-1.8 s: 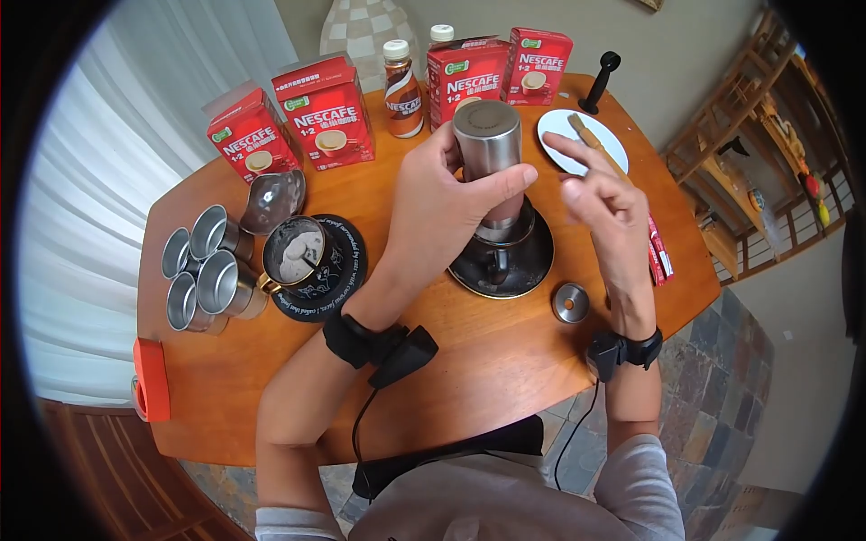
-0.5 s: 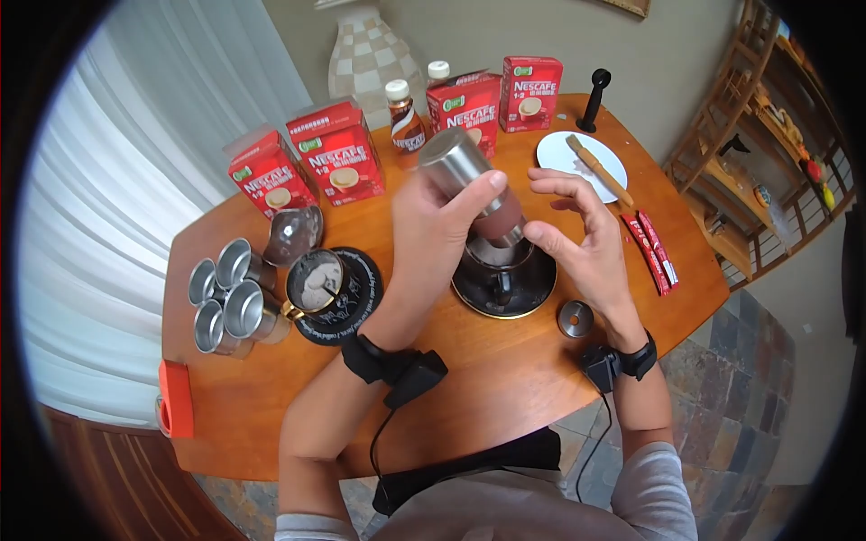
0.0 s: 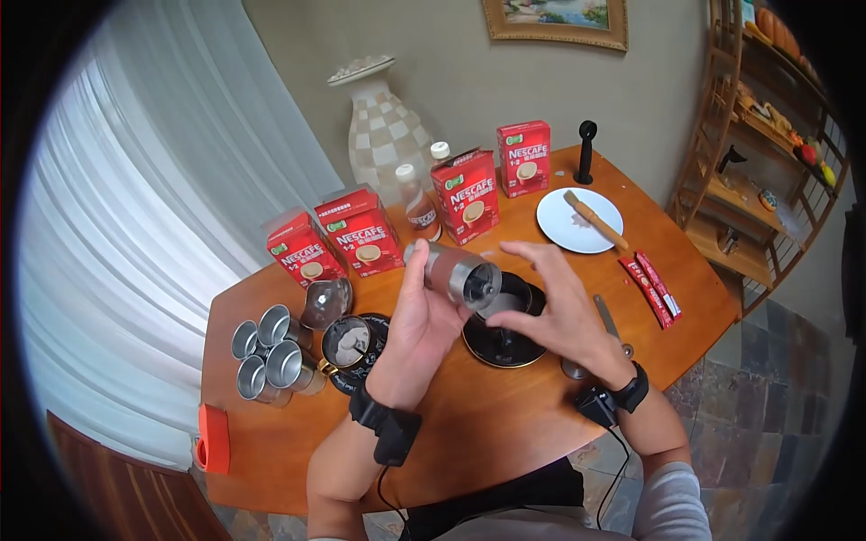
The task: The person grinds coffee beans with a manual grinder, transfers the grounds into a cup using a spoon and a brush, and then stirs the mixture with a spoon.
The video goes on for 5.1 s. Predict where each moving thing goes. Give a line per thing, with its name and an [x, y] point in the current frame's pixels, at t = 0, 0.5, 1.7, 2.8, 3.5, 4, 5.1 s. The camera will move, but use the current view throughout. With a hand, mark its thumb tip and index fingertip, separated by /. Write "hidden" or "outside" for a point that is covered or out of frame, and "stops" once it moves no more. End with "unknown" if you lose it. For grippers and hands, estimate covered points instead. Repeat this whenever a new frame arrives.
steel manual coffee grinder with brown band: [453, 273] [428, 358] [406, 283] stops
small dark metal spoon: [357, 349] [357, 349] [357, 349] [351, 345] [338, 338] [329, 340] [480, 318]
left hand: [414, 239]/[447, 244] [398, 314]/[447, 319] [433, 293]/[410, 283] [348, 360]/[338, 351] [319, 331]/[320, 328] [305, 328]/[310, 329] [502, 357]/[475, 343]
right hand: [492, 323]/[505, 248] [440, 381]/[421, 325] [505, 268]/[509, 268] [506, 262]/[513, 277] [498, 275]/[508, 282] [497, 277]/[506, 282] [490, 330]/[498, 316]

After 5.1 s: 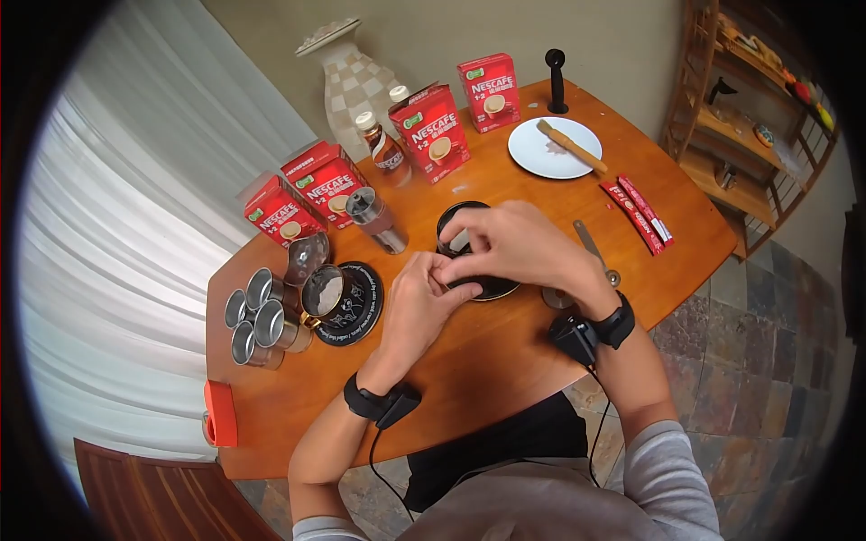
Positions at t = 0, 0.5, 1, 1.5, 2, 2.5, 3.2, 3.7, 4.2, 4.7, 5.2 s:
small dark metal spoon: [451, 252] [461, 224] [458, 237] [446, 253] [438, 262] [455, 252] [455, 256] [471, 235] [449, 249] [455, 253] [459, 251]
left hand: [475, 290]/[445, 277] [441, 264]/[438, 287] [429, 282]/[425, 301] [450, 299]/[441, 311] [440, 290]/[445, 315] stops
right hand: [449, 258]/[461, 244] [467, 207]/[477, 209] [459, 213]/[468, 217] [443, 238]/[455, 239] [433, 245]/[442, 249] [432, 242]/[441, 242] [433, 245]/[443, 248] [445, 230]/[453, 237] [426, 245]/[437, 245] [429, 246]/[439, 245] [433, 243]/[442, 244]

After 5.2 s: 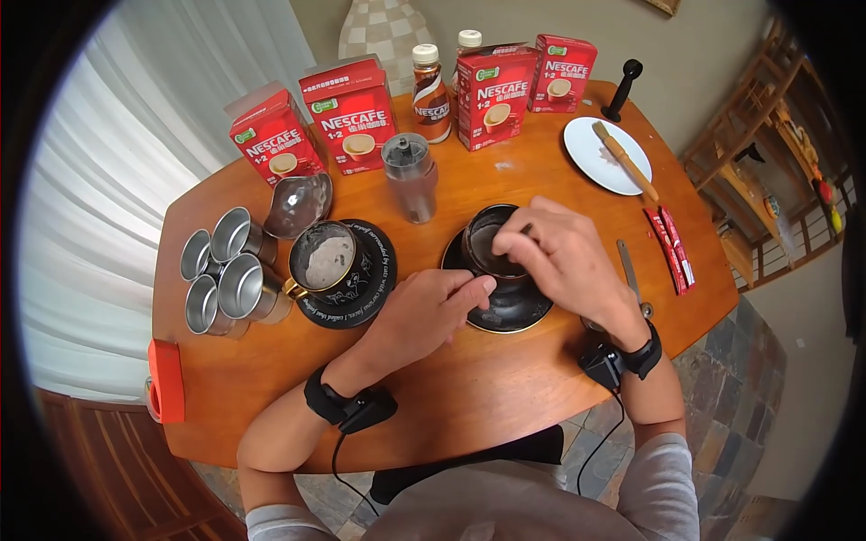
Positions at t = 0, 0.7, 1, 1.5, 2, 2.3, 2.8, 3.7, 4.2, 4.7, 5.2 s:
small dark metal spoon: [511, 245] [527, 231] [514, 245] [509, 242] [510, 242] [509, 245] [511, 241] [507, 243] [507, 242] [515, 239] [524, 233]
right hand: [506, 235]/[509, 237] [516, 226]/[520, 229] [512, 224]/[516, 230] [508, 229]/[512, 231] [510, 231]/[512, 232] [508, 230]/[510, 232] [512, 225]/[516, 228] [507, 225]/[511, 230] [508, 222]/[513, 225] [511, 220]/[515, 226] [515, 220]/[520, 226]

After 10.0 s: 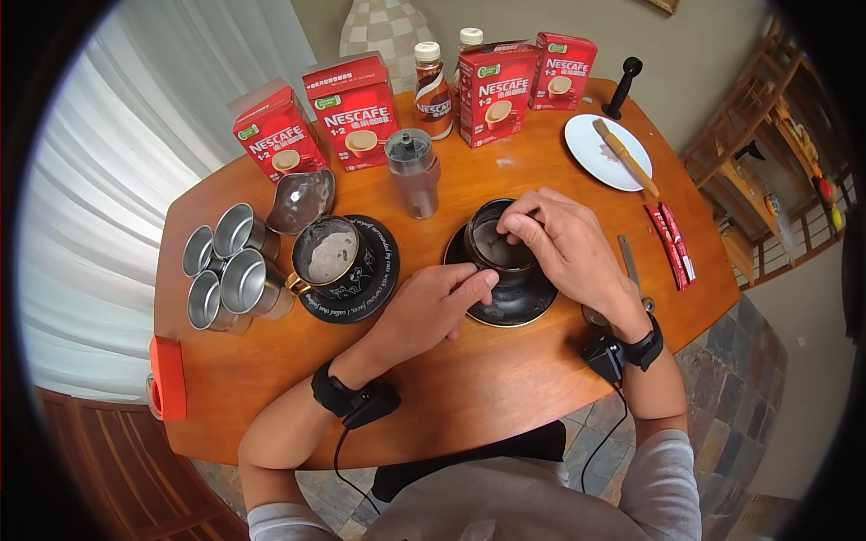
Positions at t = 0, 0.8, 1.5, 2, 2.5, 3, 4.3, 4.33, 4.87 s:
small dark metal spoon: [506, 234] [519, 236] [512, 234] [515, 238] [509, 240] [508, 238] [523, 236] [522, 237] [523, 230]

